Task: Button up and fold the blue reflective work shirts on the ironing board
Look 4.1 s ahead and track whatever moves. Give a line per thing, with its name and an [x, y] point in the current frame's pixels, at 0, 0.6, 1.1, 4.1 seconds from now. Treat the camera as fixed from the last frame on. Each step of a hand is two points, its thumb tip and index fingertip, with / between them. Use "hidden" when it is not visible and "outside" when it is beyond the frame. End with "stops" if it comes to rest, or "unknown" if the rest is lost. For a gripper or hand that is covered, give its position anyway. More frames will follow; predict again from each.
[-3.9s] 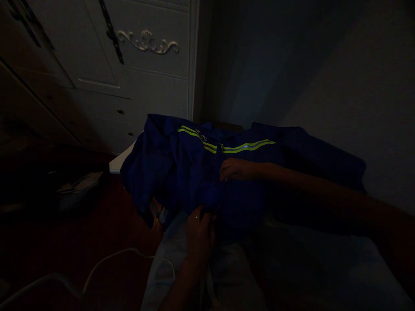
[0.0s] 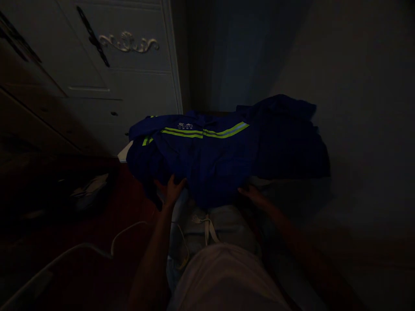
blue reflective work shirt: [204, 162] [209, 174] [207, 171] [205, 159]
left hand: [185, 178]/[181, 173] [160, 181]/[162, 184] [169, 182]/[167, 181] [198, 156]/[199, 157]
right hand: [237, 187]/[237, 182] [268, 185]/[271, 185] [257, 184]/[253, 183] [259, 123]/[252, 124]

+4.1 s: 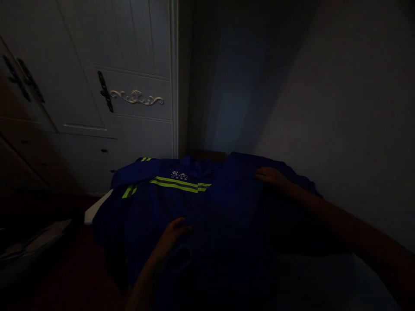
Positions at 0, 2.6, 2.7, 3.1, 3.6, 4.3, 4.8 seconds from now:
blue reflective work shirt: [201, 223] [195, 221] [198, 225] [202, 233] [189, 227] [179, 223] [177, 215]
left hand: [193, 224]/[194, 221] [166, 203]/[184, 197] [163, 201]/[179, 194] [150, 207]/[164, 194] [144, 182]/[142, 184] [139, 177]/[138, 188] [126, 187]/[130, 198]

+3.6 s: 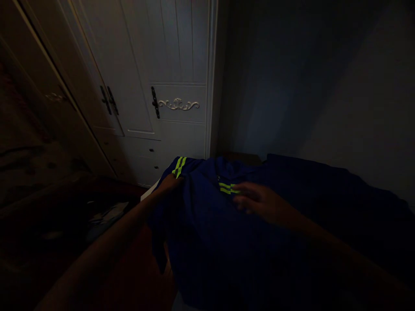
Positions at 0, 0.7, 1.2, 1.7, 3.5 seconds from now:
blue reflective work shirt: [224, 226] [212, 221] [211, 213] [213, 220] [235, 236]
left hand: [183, 177]/[181, 180] [179, 172]/[178, 182] [170, 181]/[172, 190] [187, 189]/[184, 180] [190, 292]/[187, 274]
right hand: [236, 198]/[231, 189] [206, 161]/[207, 166] unknown

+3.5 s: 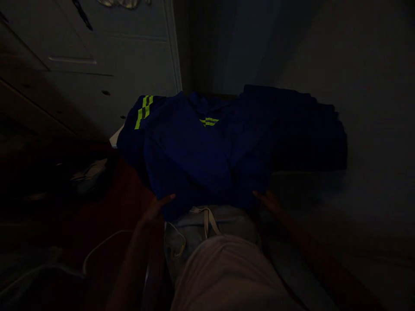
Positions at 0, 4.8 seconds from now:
blue reflective work shirt: [207, 157] [207, 167]
left hand: [174, 194]/[171, 187] [203, 214]/[203, 205]
right hand: [252, 192]/[253, 191] [263, 216]/[246, 192]

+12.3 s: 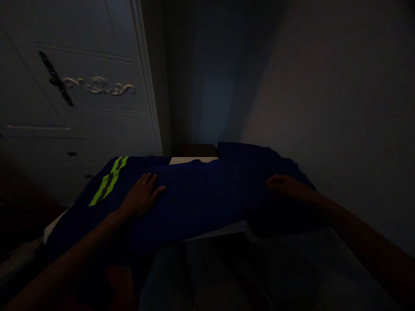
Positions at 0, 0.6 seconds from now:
right hand: [266, 183]/[267, 184] [267, 191]/[271, 192]

